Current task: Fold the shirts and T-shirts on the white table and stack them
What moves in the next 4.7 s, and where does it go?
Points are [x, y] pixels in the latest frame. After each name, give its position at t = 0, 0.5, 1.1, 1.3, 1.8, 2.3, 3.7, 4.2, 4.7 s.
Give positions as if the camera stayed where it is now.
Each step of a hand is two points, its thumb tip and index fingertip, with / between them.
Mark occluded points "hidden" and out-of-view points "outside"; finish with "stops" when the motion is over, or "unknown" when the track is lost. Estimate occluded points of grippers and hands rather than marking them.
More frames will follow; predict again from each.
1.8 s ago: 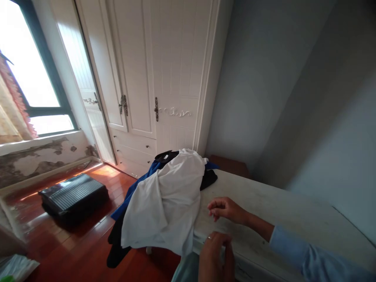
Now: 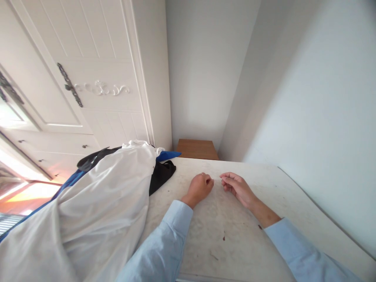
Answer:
left hand: [211, 180]/[211, 187] [211, 181]/[211, 186] [217, 180]/[220, 181] [216, 183]/[221, 186] [219, 186]/[222, 189] [221, 187]/[221, 185] [222, 190]/[222, 188] [218, 188]/[219, 188] [219, 189]/[220, 190]
right hand: [222, 178]/[221, 178] [221, 178]/[220, 179] [217, 181]/[219, 179] [216, 182]/[218, 177] [219, 184]/[217, 175] [222, 185]/[217, 175] [225, 187]/[215, 176] [224, 187]/[216, 174] [222, 185]/[216, 174]

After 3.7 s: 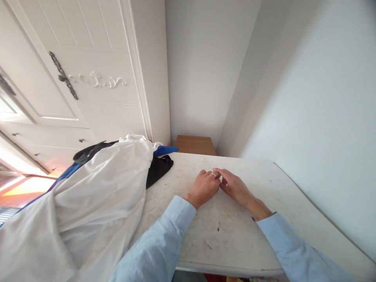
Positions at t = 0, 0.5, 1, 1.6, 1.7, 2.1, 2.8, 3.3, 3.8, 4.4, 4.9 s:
white T-shirt with red leaf print: [93, 208] [93, 208] [93, 208] [93, 208] [93, 208] [93, 208] [93, 208] [93, 208] [93, 208] [93, 208] [106, 216]
left hand: [218, 184]/[218, 183] [214, 183]/[215, 183] [215, 183]/[216, 184] [216, 185]/[216, 183] [217, 186]/[216, 183] [218, 188]/[215, 183] [214, 194]/[216, 186] [160, 230]/[169, 230] outside outside [96, 165]/[96, 162]
right hand: [221, 182]/[212, 170] [220, 181]/[212, 168] [218, 180]/[212, 168] [221, 184]/[211, 170] [220, 185]/[211, 170] [219, 184]/[210, 169] [217, 184]/[214, 183] [217, 185]/[218, 186] [215, 186]/[220, 187] [212, 190]/[218, 190] [214, 190]/[218, 191]

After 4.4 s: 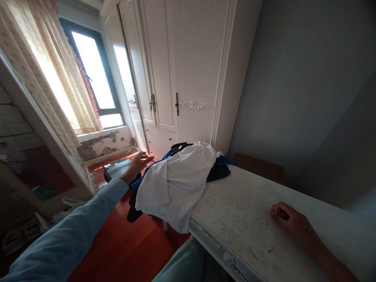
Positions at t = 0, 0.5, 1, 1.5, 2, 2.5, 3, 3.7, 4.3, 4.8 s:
white T-shirt with red leaf print: [177, 183] [184, 183] [236, 237] [244, 229] outside outside outside hidden hidden outside
left hand: [155, 155]/[149, 154] [186, 152]/[186, 151] [270, 259]/[281, 228] [247, 236]/[248, 238] outside unknown
right hand: [270, 212]/[278, 218] [272, 212]/[277, 217] [288, 197]/[275, 200] [276, 230]/[257, 213] [261, 225]/[256, 198] outside outside unknown

